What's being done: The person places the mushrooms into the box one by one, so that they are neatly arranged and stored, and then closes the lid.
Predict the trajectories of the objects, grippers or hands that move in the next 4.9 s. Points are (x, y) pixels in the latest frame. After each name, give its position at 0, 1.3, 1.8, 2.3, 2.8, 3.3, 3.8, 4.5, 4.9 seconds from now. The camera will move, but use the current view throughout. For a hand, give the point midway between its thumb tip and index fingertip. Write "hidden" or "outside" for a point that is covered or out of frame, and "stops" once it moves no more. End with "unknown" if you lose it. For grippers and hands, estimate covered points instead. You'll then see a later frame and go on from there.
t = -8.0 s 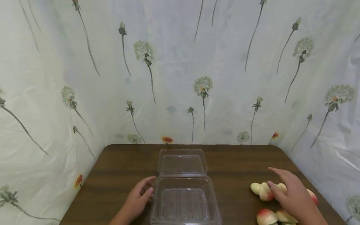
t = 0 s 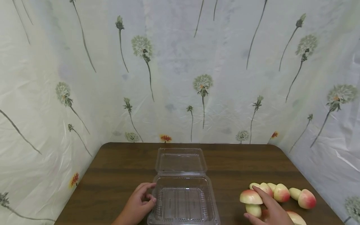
red-capped toy mushroom: (252, 202) (239, 191) (233, 187) (229, 186) (224, 185) (217, 185) (209, 185) (200, 183) (192, 182)
right hand: (252, 196) (240, 186) (235, 183) (230, 181) (228, 180) (220, 181) (212, 182) (204, 180) (197, 179)

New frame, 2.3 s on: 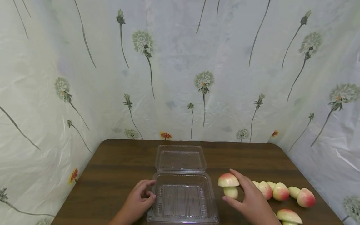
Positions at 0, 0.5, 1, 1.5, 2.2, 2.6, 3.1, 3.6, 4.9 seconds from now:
red-capped toy mushroom: (229, 184) (225, 183) (218, 184) (209, 183) (200, 182) (192, 180) (185, 179) (182, 178) (173, 176)
right hand: (231, 180) (228, 179) (220, 180) (213, 180) (205, 178) (197, 177) (191, 177) (186, 176) (178, 173)

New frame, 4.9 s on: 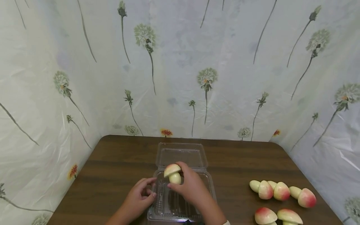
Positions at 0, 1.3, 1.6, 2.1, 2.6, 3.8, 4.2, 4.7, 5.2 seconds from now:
red-capped toy mushroom: (173, 174) (169, 180) (169, 182) (168, 184) (169, 184) (172, 185) (172, 187) (170, 186) (169, 185)
right hand: (178, 171) (177, 180) (177, 181) (177, 184) (176, 185) (179, 186) (182, 192) stops

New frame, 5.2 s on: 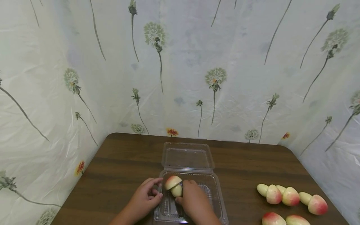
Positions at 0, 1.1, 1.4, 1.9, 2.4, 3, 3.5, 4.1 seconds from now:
right hand: (187, 190) (186, 189) (187, 187) (187, 193) (189, 200) (197, 202) (212, 200) (225, 201)

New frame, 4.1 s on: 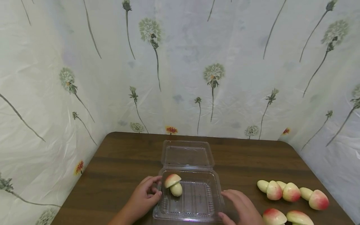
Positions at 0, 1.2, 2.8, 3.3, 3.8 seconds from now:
right hand: (224, 198) (253, 203) (279, 206) unknown

